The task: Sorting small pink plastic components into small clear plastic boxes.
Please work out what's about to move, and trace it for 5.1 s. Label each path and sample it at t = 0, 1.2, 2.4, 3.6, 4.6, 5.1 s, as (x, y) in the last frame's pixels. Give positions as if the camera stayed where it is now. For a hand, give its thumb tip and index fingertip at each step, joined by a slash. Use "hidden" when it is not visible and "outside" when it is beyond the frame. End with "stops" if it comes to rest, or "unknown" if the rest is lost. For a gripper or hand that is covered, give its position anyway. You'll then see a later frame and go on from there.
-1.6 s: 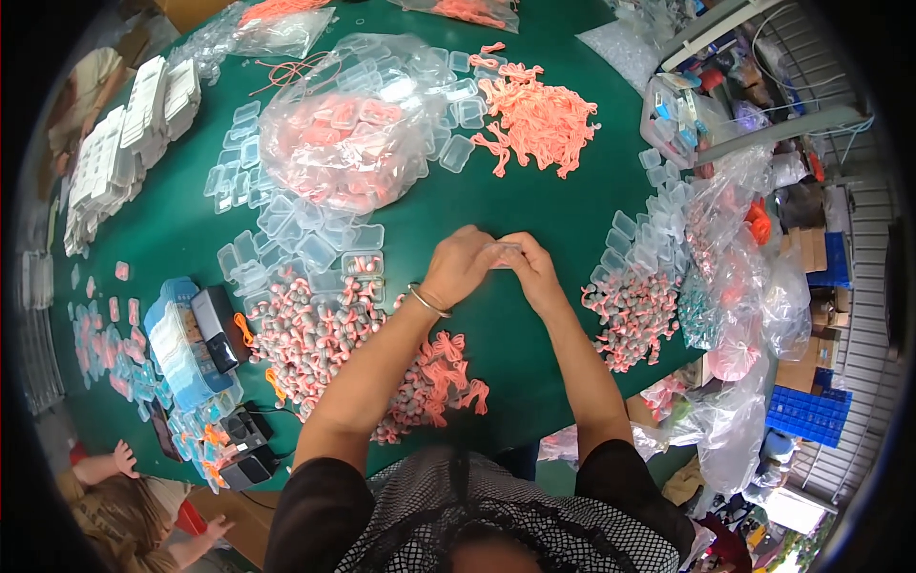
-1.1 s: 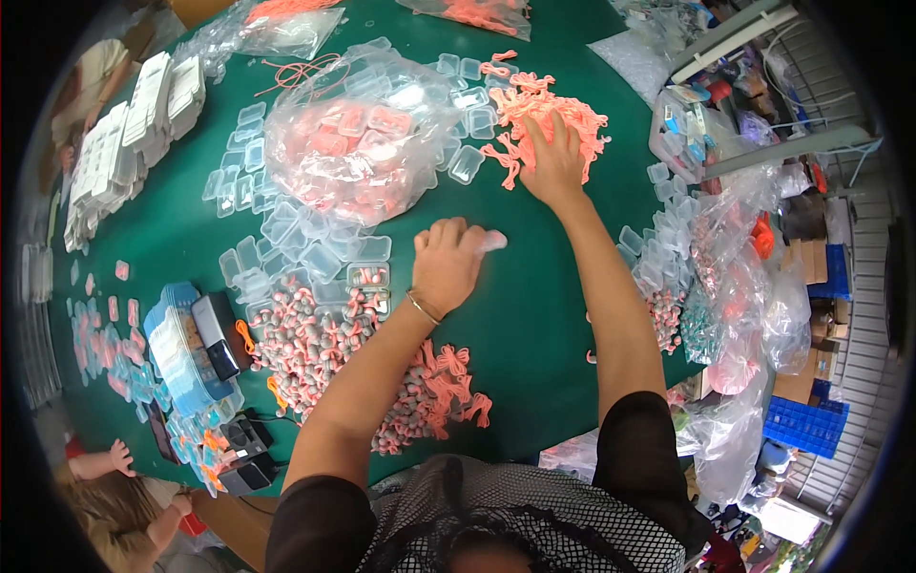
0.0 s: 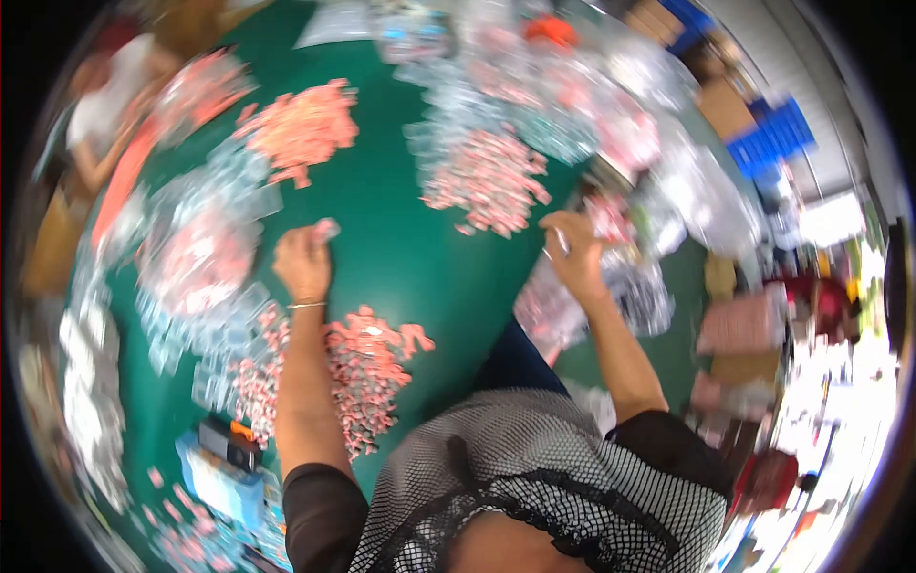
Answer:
large clear plastic bag: (558, 304) (581, 290) (536, 69) (527, 72) (506, 79) (520, 72)
left hand: (318, 234)/(310, 230) (492, 267)/(498, 255) (492, 124)/(480, 110) (494, 92)/(495, 86) (484, 96)/(486, 93) (481, 85)/(486, 83)
right hand: (552, 232)/(547, 224) (577, 323)/(586, 299) (517, 121)/(499, 110) (491, 82)/(480, 78) (483, 77)/(484, 70) (511, 72)/(517, 67)

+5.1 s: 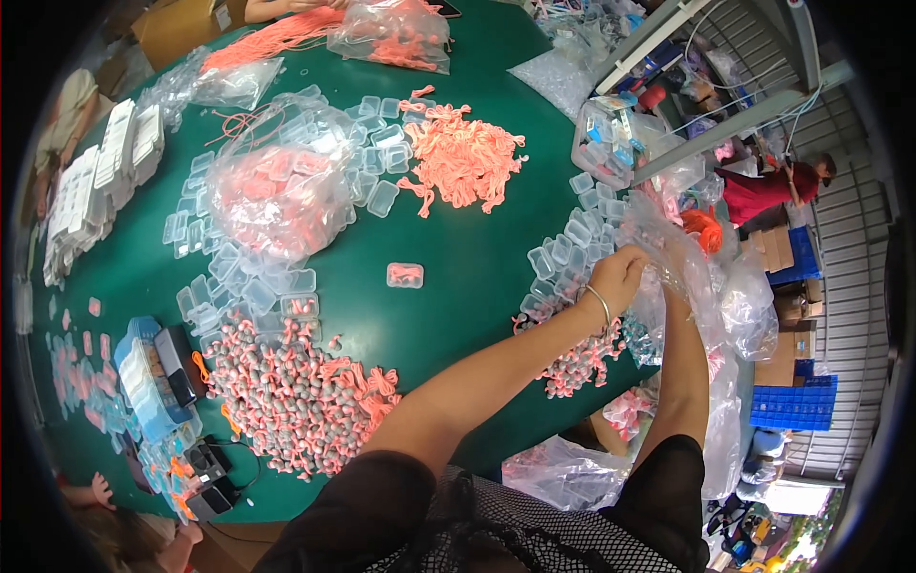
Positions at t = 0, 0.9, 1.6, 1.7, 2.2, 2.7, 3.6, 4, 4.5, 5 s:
large clear plastic bag: (667, 258) (657, 277) stops
handful of pink and grey earplugs: hidden (613, 332) (464, 252) (463, 250) (464, 249) (458, 249) (408, 233) (401, 231) (413, 233) (408, 227)
left hand: (640, 260)/(643, 259) (607, 248)/(607, 229) (447, 238)/(453, 231) (442, 234)/(449, 227) (427, 223)/(430, 216) (415, 250)/(416, 230) (385, 254)/(382, 232) (392, 256)/(388, 234) (390, 256)/(391, 237) (392, 257)/(395, 240)
right hand: (654, 242)/(662, 241) (605, 310)/(607, 309) (459, 236)/(458, 236) (458, 234)/(457, 233) (456, 234)/(454, 232) (450, 236)/(447, 233) (405, 233)/(405, 214) (401, 237)/(403, 217) (434, 233)/(434, 214) (426, 221)/(434, 207)

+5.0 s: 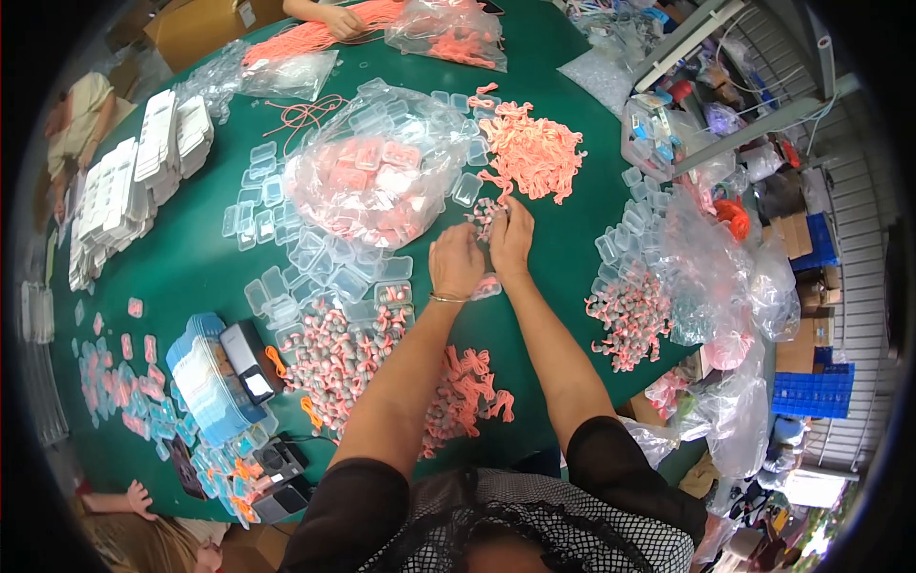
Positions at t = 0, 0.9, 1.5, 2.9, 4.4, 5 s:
left hand: (470, 246)/(473, 230) (472, 244)/(476, 235) (456, 232)/(459, 226) (473, 236)/(475, 231) (448, 229)/(452, 222) (448, 225)/(448, 218)
right hand: (501, 212)/(506, 199) (514, 207)/(513, 198) (664, 409)/(663, 401) (576, 385)/(569, 390) (597, 446)/(598, 447) (634, 448)/(638, 447)

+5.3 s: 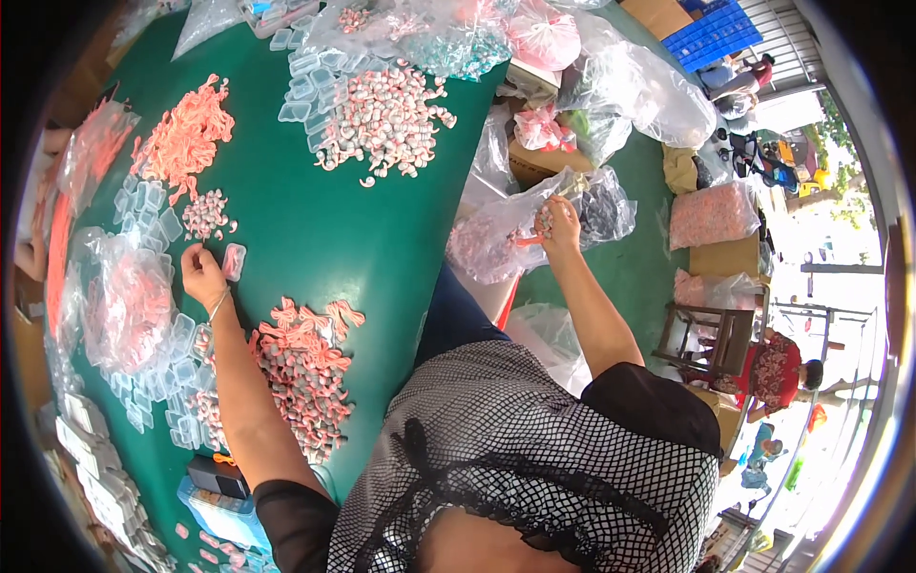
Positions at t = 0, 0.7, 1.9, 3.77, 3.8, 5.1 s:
clear plastic bag of earplugs: (507, 236) (508, 233) outside stops
handful of pink and grey earplugs: (544, 222) (560, 216) (267, 62) (242, 79) stops
small clear plastic box: hidden hidden hidden (299, 116) (295, 120) (265, 192)
left hand: (201, 249)/(199, 244) (195, 253)/(192, 245) (222, 248)/(221, 245) (235, 251)/(227, 242) (235, 251)/(226, 242) (247, 219)/(243, 219)
right hand: (546, 203)/(552, 197) (567, 193)/(570, 190) (259, 44)/(261, 38) (290, 108)/(281, 112) (285, 114)/(277, 117) (291, 117)/(289, 118)

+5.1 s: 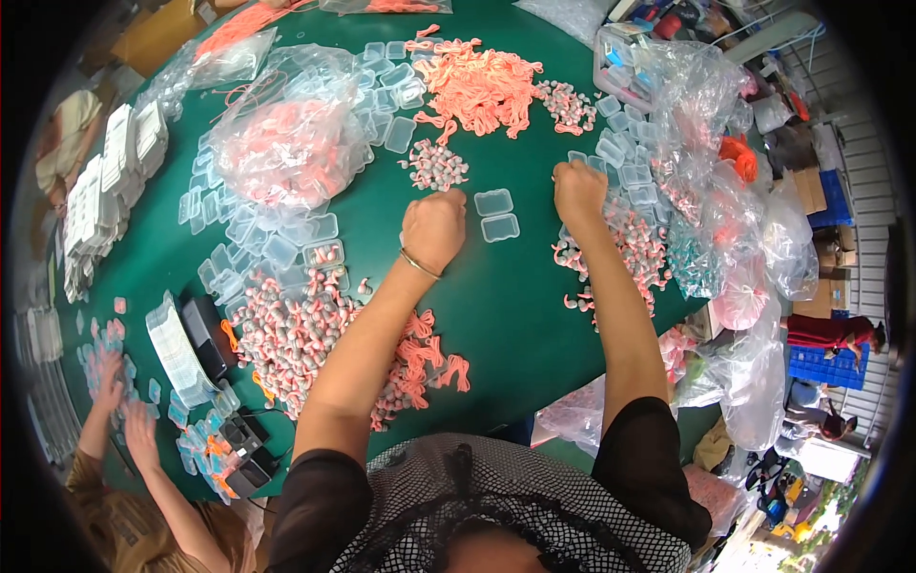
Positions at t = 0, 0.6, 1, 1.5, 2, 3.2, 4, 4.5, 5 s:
small clear plastic box: (497, 215) (497, 215) (497, 213) (495, 213) (494, 214) (474, 224) (465, 244) stops
small pink cord bundle: hidden hidden (562, 129) (525, 166) (496, 221) (475, 222) (463, 248) (472, 244) (470, 242)
left hand: (461, 211)/(458, 207) (492, 231)/(486, 224) (487, 240)/(486, 213) (487, 241)/(485, 213) (487, 240)/(483, 213) (461, 242)/(463, 220) (464, 259)/(457, 220) (461, 266)/(462, 229) (458, 251)/(459, 233)
right hand: (560, 175)/(558, 174) (507, 229)/(507, 228) (568, 136)/(566, 133) (529, 174)/(528, 171) (505, 221)/(503, 208) (489, 236)/(482, 210) (493, 248)/(485, 217) (494, 275)/(487, 240) (471, 248)/(469, 232)

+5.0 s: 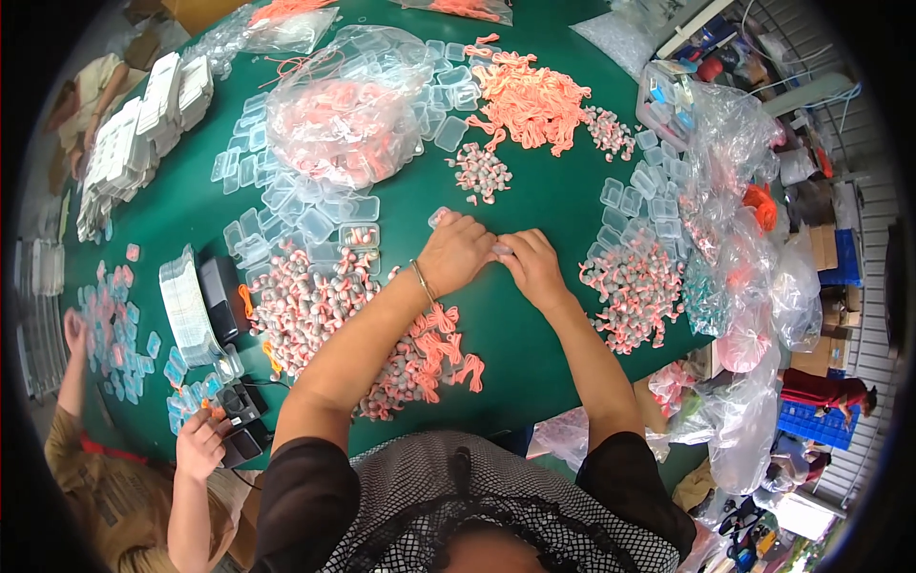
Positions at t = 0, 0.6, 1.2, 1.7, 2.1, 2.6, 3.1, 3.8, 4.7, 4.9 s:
small clear plastic box: (449, 133) (449, 137) (542, 193) (539, 196) (539, 196) (539, 195) (538, 200) (537, 200) (543, 218) (532, 223)
small pink cord bundle: hidden hidden hidden hidden hidden (559, 147) (560, 152) (536, 207) (544, 218) (535, 221)
left hand: (490, 256)/(494, 239) (482, 266)/(490, 243) (499, 185)/(503, 182) (503, 194)/(507, 189) (518, 206)/(526, 198) (530, 213)/(538, 204) (526, 225)/(531, 198) (527, 227)/(531, 195) (533, 225)/(528, 213) (515, 234)/(522, 215)
right hand: (503, 255)/(504, 239) (457, 132)/(459, 118) (562, 201)/(565, 189) (609, 161)/(612, 155) (605, 162)/(606, 160) (543, 211)/(546, 205) (563, 155)/(564, 147) (548, 211)/(546, 201) (542, 230)/(541, 210) (599, 198)/(606, 173)

